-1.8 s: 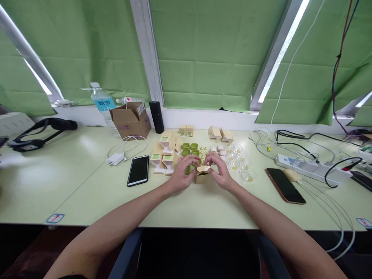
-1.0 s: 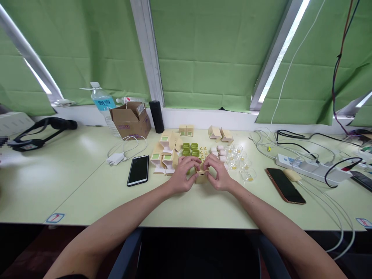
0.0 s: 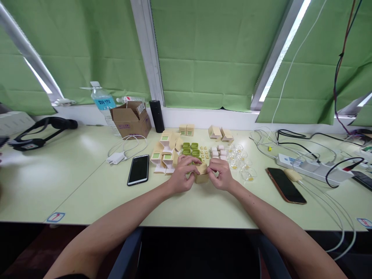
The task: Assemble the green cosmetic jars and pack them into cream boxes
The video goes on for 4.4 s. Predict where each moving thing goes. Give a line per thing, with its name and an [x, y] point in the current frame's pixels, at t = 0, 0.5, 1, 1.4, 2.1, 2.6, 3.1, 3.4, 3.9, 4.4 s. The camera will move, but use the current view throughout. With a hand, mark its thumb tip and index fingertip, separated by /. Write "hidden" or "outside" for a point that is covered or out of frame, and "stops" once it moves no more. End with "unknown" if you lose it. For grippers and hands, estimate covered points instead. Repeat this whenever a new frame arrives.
cream box with green label: [202, 174] [203, 169] [202, 168] [202, 170] [203, 172] [195, 127] [188, 132] [189, 134] [194, 133] [198, 132]
left hand: [194, 173]/[197, 177] [190, 169]/[195, 169] [190, 168]/[195, 167] [193, 171]/[199, 165] [199, 176]/[209, 164] [190, 132]/[198, 120] [186, 136]/[190, 128] [188, 136]/[193, 130] [193, 142]/[195, 136] [199, 144]/[202, 136]
right hand: [207, 169]/[211, 177] [213, 166]/[206, 157] [199, 177]/[199, 159] [206, 175]/[199, 160] [215, 166]/[215, 158] [213, 170]/[211, 162] [208, 174]/[205, 166] [206, 175]/[202, 167] stops

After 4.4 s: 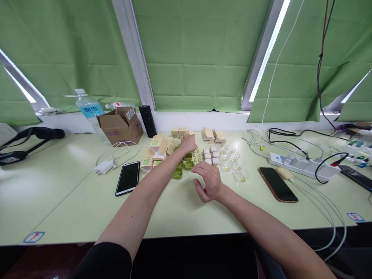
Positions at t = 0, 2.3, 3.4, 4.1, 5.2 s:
cream box with green label: [191, 135] hidden [172, 137] stops
green jar base: [177, 174] [177, 174] [179, 169] [180, 160] [183, 161]
left hand: [193, 147]/[195, 139] [184, 144]/[180, 138] [185, 176]/[183, 167] [183, 164]/[181, 154] [185, 166]/[185, 155]
right hand: [196, 181]/[190, 173] [195, 181]/[187, 175] [190, 194]/[194, 195] [202, 171]/[201, 172] [202, 169]/[199, 171]

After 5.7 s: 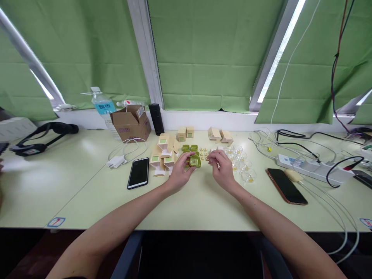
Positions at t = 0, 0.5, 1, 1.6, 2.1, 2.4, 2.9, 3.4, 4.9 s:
small cream ring handle: [208, 159] [201, 162] hidden hidden hidden hidden hidden hidden [195, 164]
left hand: [196, 166]/[196, 154] [197, 170]/[200, 159] [198, 171]/[200, 160] [199, 171]/[202, 162] [200, 173]/[202, 163] [201, 173]/[202, 163] [200, 172]/[202, 162] [200, 172]/[202, 161] [201, 171]/[197, 158]
right hand: [213, 158]/[207, 159] [205, 165]/[199, 164] [206, 166]/[198, 165] [205, 164]/[201, 165] [204, 166]/[200, 169] [204, 168]/[198, 171] [205, 168]/[198, 170] [204, 168]/[197, 164] [200, 171]/[199, 160]

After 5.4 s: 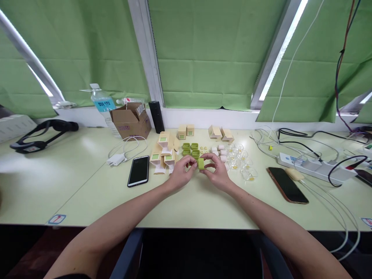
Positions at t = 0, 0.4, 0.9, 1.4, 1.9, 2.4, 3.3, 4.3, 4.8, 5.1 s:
green jar base: [201, 164] [201, 160] [200, 162] [199, 162] [199, 162] [199, 162] [194, 158] [197, 160] stops
left hand: [197, 164]/[196, 167] [194, 160]/[194, 164] [200, 169]/[200, 156] [200, 168]/[200, 157] [201, 168]/[199, 157] [201, 168]/[200, 157] [196, 164]/[191, 153] [199, 167]/[198, 155] [201, 169]/[200, 156] [201, 170]/[201, 157]
right hand: [201, 170]/[201, 159] [201, 166]/[203, 156] [201, 167]/[200, 158] [203, 166]/[197, 164] [203, 166]/[197, 164] [204, 166]/[197, 166] [226, 166]/[225, 161] [205, 159]/[204, 157] [203, 162]/[201, 161] [203, 162]/[200, 163]

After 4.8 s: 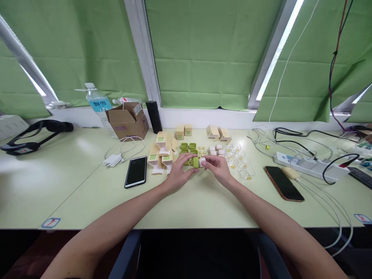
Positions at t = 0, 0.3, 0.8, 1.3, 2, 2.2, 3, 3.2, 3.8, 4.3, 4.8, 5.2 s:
green jar base: [195, 162] [195, 163] [196, 164] [195, 163] [193, 163] [193, 161] [194, 162] [193, 162] [191, 162] [192, 163] [194, 163] [191, 156]
pale pink jar insert: [202, 162] [202, 163] [202, 163] [200, 163] [197, 166] [196, 165] [196, 166] [196, 166] [194, 166] [194, 165] [198, 163] [192, 156]
left hand: [199, 169]/[198, 156] [199, 170]/[198, 157] [200, 170]/[199, 158] [199, 170]/[198, 157] [200, 165]/[197, 152] [200, 164]/[201, 155] [200, 165]/[201, 156] [200, 165]/[200, 156] [202, 167]/[201, 157] [198, 164]/[201, 158] [195, 163]/[201, 158] [189, 157]/[193, 149]
right hand: [201, 162]/[199, 161] [201, 162]/[198, 163] [200, 162]/[199, 166] [197, 164]/[196, 165] [199, 167]/[195, 161] [201, 166]/[196, 162] [200, 167]/[194, 163] [200, 167]/[194, 163] [199, 168]/[191, 160] [199, 168]/[192, 157] [199, 166]/[195, 155] [209, 164]/[207, 160]

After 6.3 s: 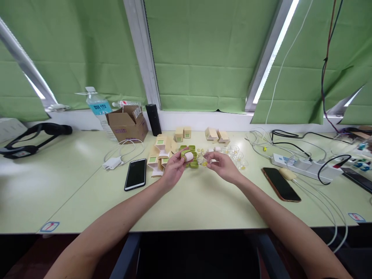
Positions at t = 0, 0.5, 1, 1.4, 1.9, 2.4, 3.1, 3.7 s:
green jar base: [186, 155] [185, 155] [191, 160] [194, 161] [195, 163] [198, 159] [197, 160] [200, 164]
pale pink jar insert: [188, 157] [189, 156] [195, 162] [198, 164] [199, 166] [198, 166] [197, 165] hidden
clear jar cover: [203, 160] [202, 163] [202, 165] [201, 166] [201, 166] [200, 167] [197, 167] [200, 170]
left hand: [186, 158]/[188, 149] [187, 159]/[186, 148] [194, 166]/[194, 153] [195, 168]/[196, 156] [196, 169]/[198, 157] [195, 166]/[190, 154] [196, 164]/[194, 158] [197, 168]/[197, 162]
right hand: [205, 165]/[209, 164] [203, 162]/[204, 154] [202, 162]/[201, 156] [202, 163]/[200, 157] [202, 163]/[200, 157] [204, 163]/[204, 154] [200, 164]/[200, 157] [197, 169]/[200, 158]

